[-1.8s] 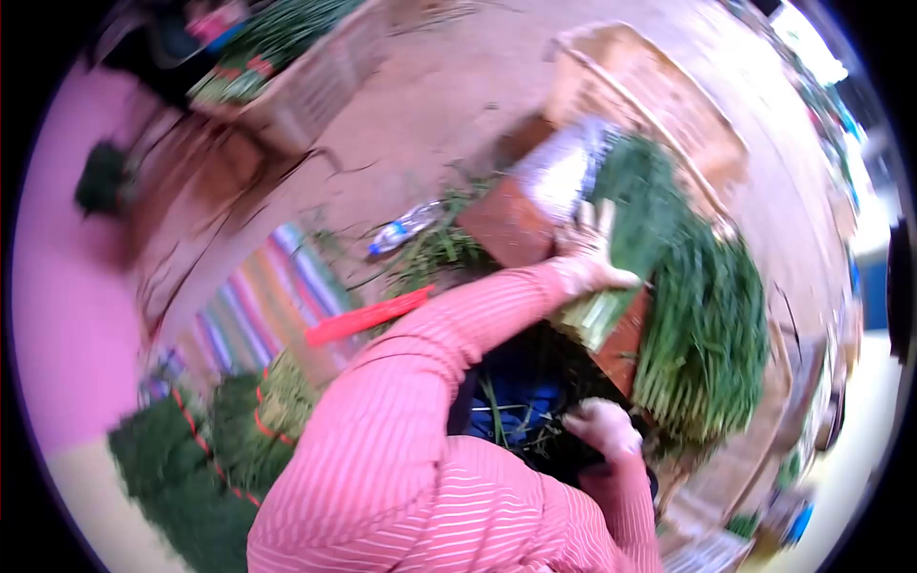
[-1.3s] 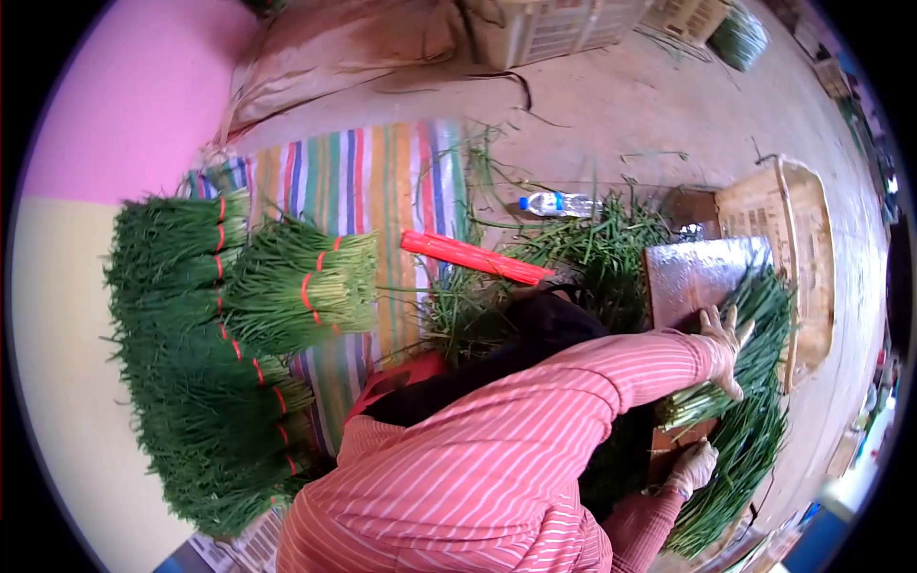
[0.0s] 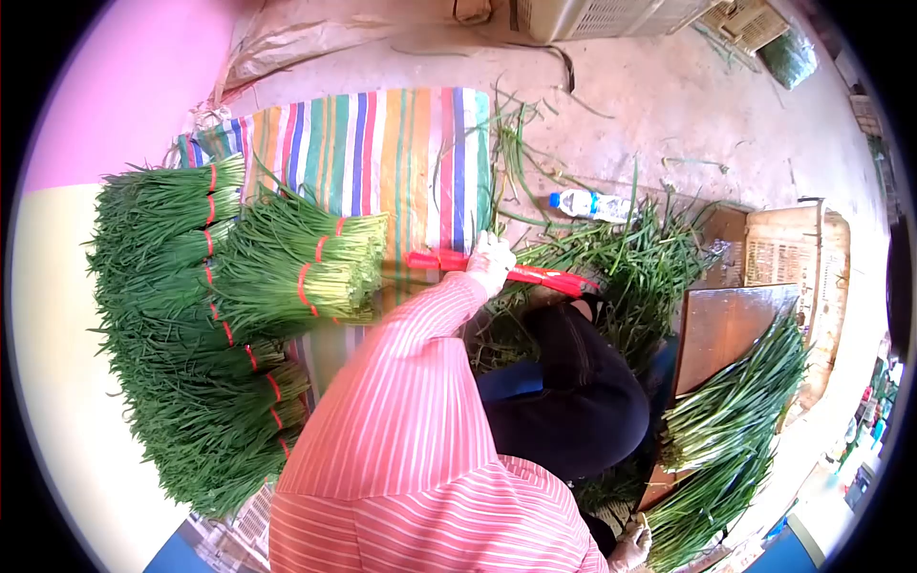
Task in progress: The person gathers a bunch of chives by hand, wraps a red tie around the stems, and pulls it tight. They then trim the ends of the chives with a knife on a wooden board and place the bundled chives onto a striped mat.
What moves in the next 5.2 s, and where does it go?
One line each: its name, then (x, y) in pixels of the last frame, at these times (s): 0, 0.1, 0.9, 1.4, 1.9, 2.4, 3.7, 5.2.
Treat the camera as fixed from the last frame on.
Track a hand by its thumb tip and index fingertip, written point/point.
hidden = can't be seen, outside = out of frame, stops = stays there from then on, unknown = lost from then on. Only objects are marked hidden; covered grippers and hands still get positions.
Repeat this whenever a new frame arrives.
bundle of red ties: (499, 269) (513, 271) (613, 471) (570, 341) (519, 257) (490, 284) stops
single red tie: hidden hidden hidden (727, 484) (677, 558) (670, 516) (659, 503) (671, 451)
left hand: (500, 263)/(501, 263) (512, 274)/(519, 258) (576, 401)/(617, 394) (531, 332)/(548, 316) (512, 263)/(526, 247) (692, 511)/(690, 498) (685, 493)/(680, 483) (709, 436)/(705, 432)
right hand: (641, 522)/(644, 518) (648, 525)/(654, 521) (711, 508)/(741, 447) (771, 553)/(782, 530) (757, 556)/(771, 539) (753, 501)/(757, 483) (728, 501)/(771, 487) (603, 483)/(596, 464)

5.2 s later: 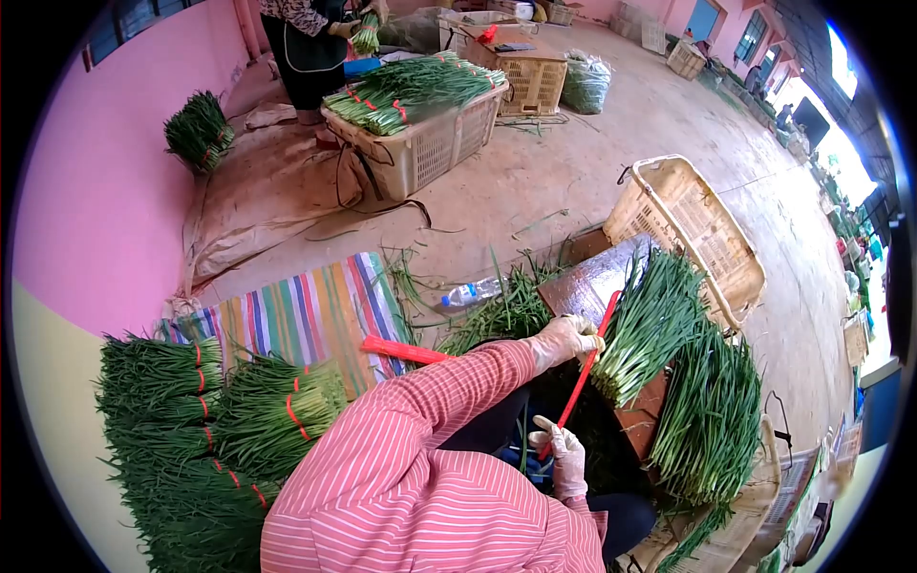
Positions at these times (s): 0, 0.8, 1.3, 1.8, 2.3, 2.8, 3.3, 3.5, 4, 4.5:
single red tie: (585, 372) (584, 375) (584, 375) (584, 375) (584, 374) (583, 376) (583, 376) (583, 375) (583, 374) (580, 354)
left hand: (601, 342)/(600, 344) (600, 339)/(599, 342) (601, 339)/(598, 341) (600, 340)/(599, 342) (601, 338)/(599, 342) (600, 338)/(599, 343) (598, 337)/(598, 341) (598, 338)/(596, 342) (598, 337)/(598, 341) (581, 303)/(569, 285)
right hand: (555, 428)/(542, 421) (557, 429)/(547, 421) (558, 429)/(546, 422) (558, 427)/(545, 421) (557, 427)/(544, 421) (560, 428)/(547, 423) (560, 430)/(547, 424) (560, 430)/(546, 424) (560, 428)/(546, 423) (566, 398)/(549, 397)

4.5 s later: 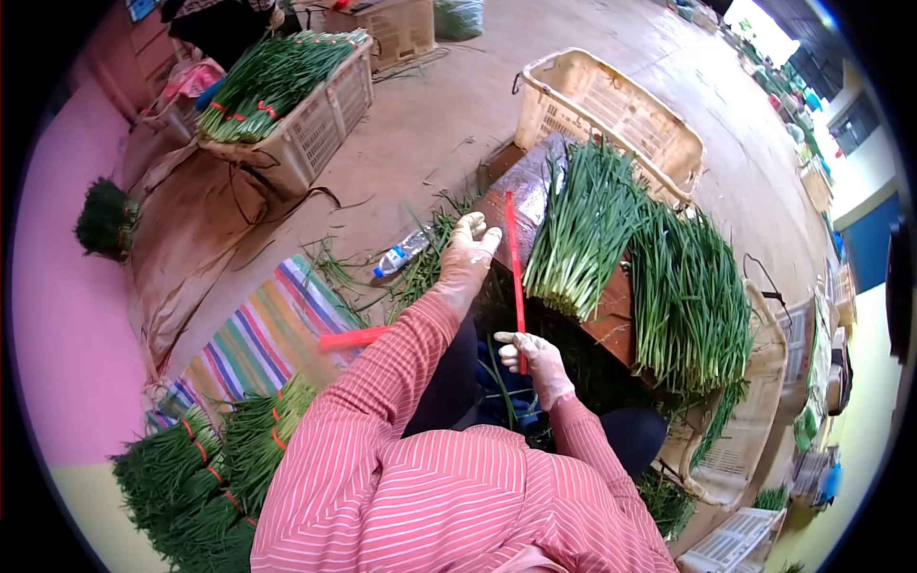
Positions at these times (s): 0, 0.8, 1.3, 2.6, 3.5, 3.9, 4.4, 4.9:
bunch of chives: (585, 229) (585, 229) (585, 229) (593, 232) (592, 229) (605, 233) (595, 300) (587, 302)
single red tie: (517, 282) (511, 255) (511, 262) (512, 252) stops
left hand: (498, 230)/(481, 214) (522, 257)/(527, 225) (522, 254)/(526, 222) (564, 212)/(533, 201) (567, 212)/(534, 212) (597, 229)/(593, 242) (589, 329)/(586, 332) (588, 333)/(586, 333)
right hand: (520, 333)/(503, 337) (515, 295)/(495, 297) (530, 330)/(521, 329) (622, 285)/(620, 293) (618, 241)/(605, 255) (606, 246)/(598, 236) (599, 341)/(581, 334) (603, 343)/(579, 338)

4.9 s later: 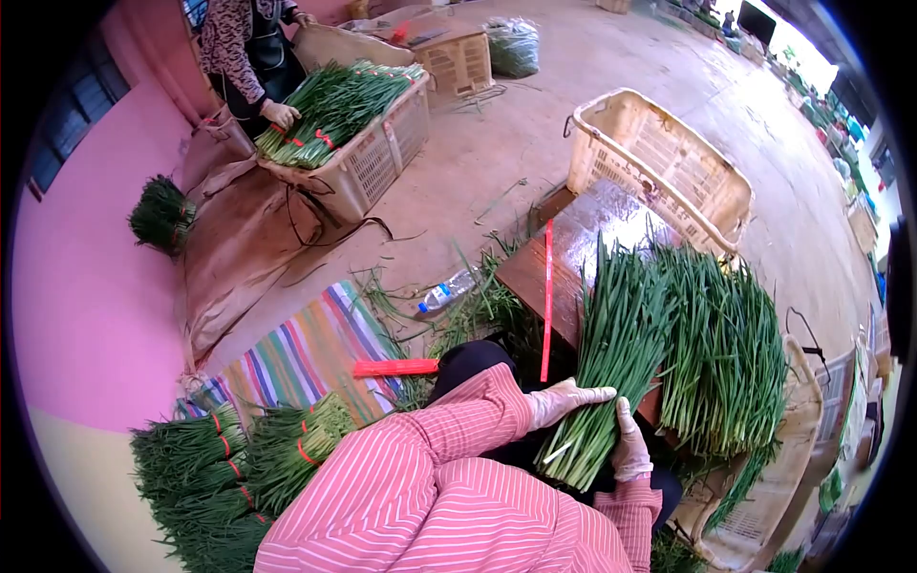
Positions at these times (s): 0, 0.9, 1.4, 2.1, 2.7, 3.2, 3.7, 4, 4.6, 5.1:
bunch of chives: (616, 358) (616, 354) (616, 355) (623, 354) (651, 240) (697, 240) (695, 241) (692, 235) (695, 216) (627, 273)
left hand: (611, 391)/(612, 390) (615, 394)/(610, 381) (616, 395)/(610, 381) (613, 385)/(616, 373) (615, 301)/(628, 276) (612, 298)/(625, 279) (623, 304)/(650, 258) (624, 304)/(651, 256) (630, 268)/(658, 232) (584, 269)/(587, 268)
right hand: (626, 401)/(605, 394) (621, 398)/(602, 394) (619, 398)/(602, 395) (610, 400)/(607, 376) (618, 304)/(624, 285) (617, 303)/(621, 287) (623, 306)/(633, 286) (639, 313)/(646, 289) (624, 270)/(632, 235) (572, 276)/(563, 279)

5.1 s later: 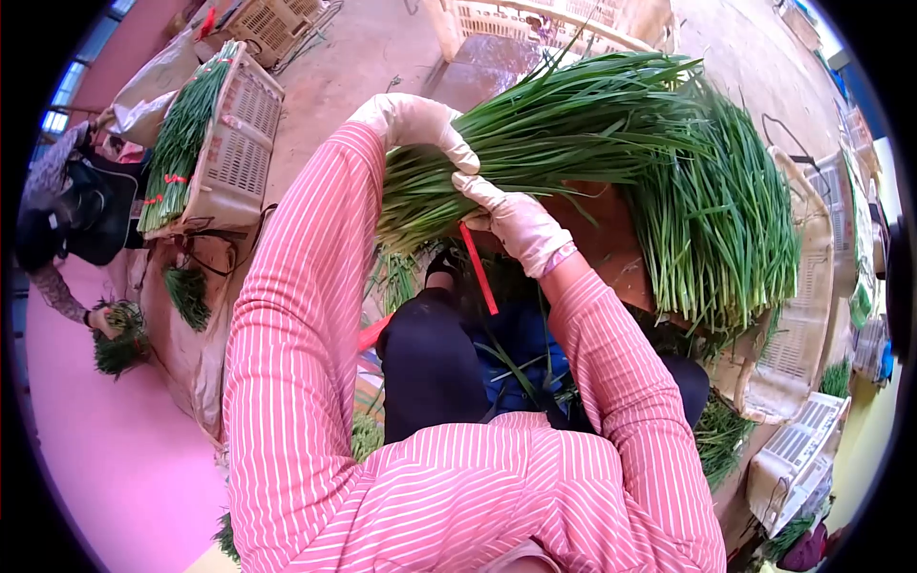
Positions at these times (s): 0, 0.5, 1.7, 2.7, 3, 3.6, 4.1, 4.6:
bunch of chives: (537, 143) (549, 155) (522, 147) (519, 148) (518, 153) (520, 155) (524, 157) (522, 147)
left hand: (473, 166)/(484, 157) (478, 176)/(482, 172) (459, 232)/(452, 123) (458, 218)/(457, 123) stops
right hand: (460, 184)/(454, 188) (465, 187)/(457, 193) (488, 177)/(476, 178) (453, 252)/(458, 248) (435, 264)/(449, 263) (439, 318)/(440, 319) (518, 339)/(511, 322) (473, 253)/(456, 245)

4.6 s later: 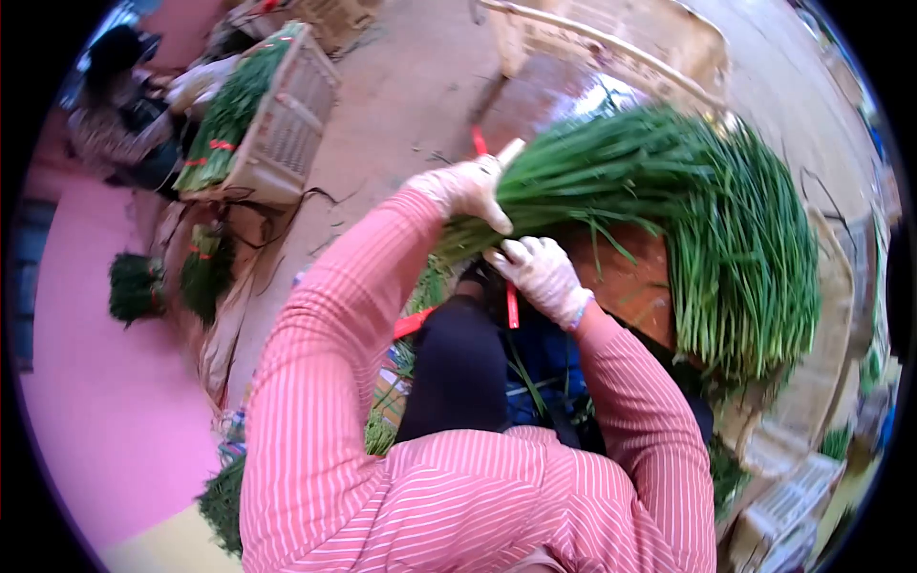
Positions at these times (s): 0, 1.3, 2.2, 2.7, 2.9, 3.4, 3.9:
bunch of chives: (573, 172) (587, 192) (591, 176) (578, 179) (571, 182) (541, 180) (534, 188)
single red tie: (509, 279) (487, 249) (436, 226) (431, 206) (431, 198) (412, 200) (409, 187)
left hand: (502, 226)/(518, 141) (509, 276)/(523, 173) (513, 281)/(529, 222) (516, 264)/(533, 209) (506, 227)/(490, 172) (237, 184)/(208, 182) (320, 159)/(326, 152)
right hand: (511, 267)/(497, 256) (519, 265)/(526, 260) (508, 247)/(508, 230) (503, 244)/(504, 222) (505, 242)/(507, 225) (498, 245)/(494, 223) (496, 238)/(500, 230)

